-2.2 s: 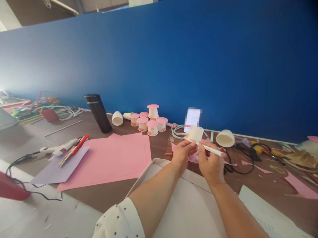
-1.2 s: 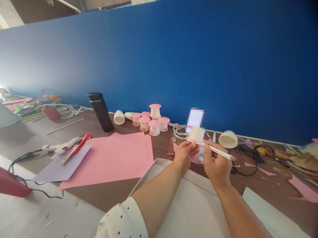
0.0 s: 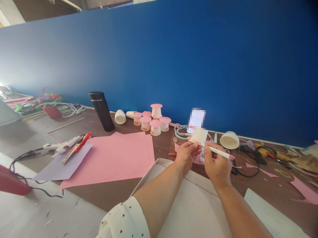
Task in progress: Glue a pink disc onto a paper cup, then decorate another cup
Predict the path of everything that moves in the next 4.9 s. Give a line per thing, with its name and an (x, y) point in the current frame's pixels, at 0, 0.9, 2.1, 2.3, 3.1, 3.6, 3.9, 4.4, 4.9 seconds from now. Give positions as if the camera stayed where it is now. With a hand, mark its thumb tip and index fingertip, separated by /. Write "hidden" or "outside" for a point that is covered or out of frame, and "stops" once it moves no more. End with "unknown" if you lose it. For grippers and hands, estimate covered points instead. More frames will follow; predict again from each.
white paper cup with pink markings: (199, 136) (199, 137) (198, 135) (199, 135) (205, 137) (209, 139) (210, 139) (209, 138) (204, 141)
white marker with pink end: (218, 151) (220, 152) (219, 154) (218, 153) (228, 156) (229, 157) (229, 157) (228, 157) (225, 156)
left hand: (199, 142)/(197, 144) (200, 142)/(198, 144) (200, 142)/(198, 143) (200, 143)/(199, 143) (207, 146)/(204, 145) (210, 150)/(212, 148) (206, 146)/(209, 148) (205, 147)/(207, 147) (206, 148)/(207, 146)
right hand: (207, 147)/(206, 144) (207, 146)/(206, 145) (212, 146)/(212, 141) (209, 146)/(210, 142) (209, 146)/(211, 144) (211, 147)/(214, 146) unknown

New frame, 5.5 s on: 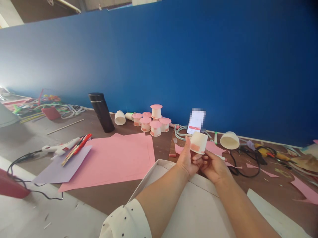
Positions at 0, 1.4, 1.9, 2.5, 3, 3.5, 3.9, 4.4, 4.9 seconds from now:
white marker with pink end: (221, 157) (226, 153) stops
left hand: (186, 136)/(200, 145) (194, 139)/(199, 151) unknown
right hand: (202, 148)/(205, 150) (213, 146)/(214, 142) stops

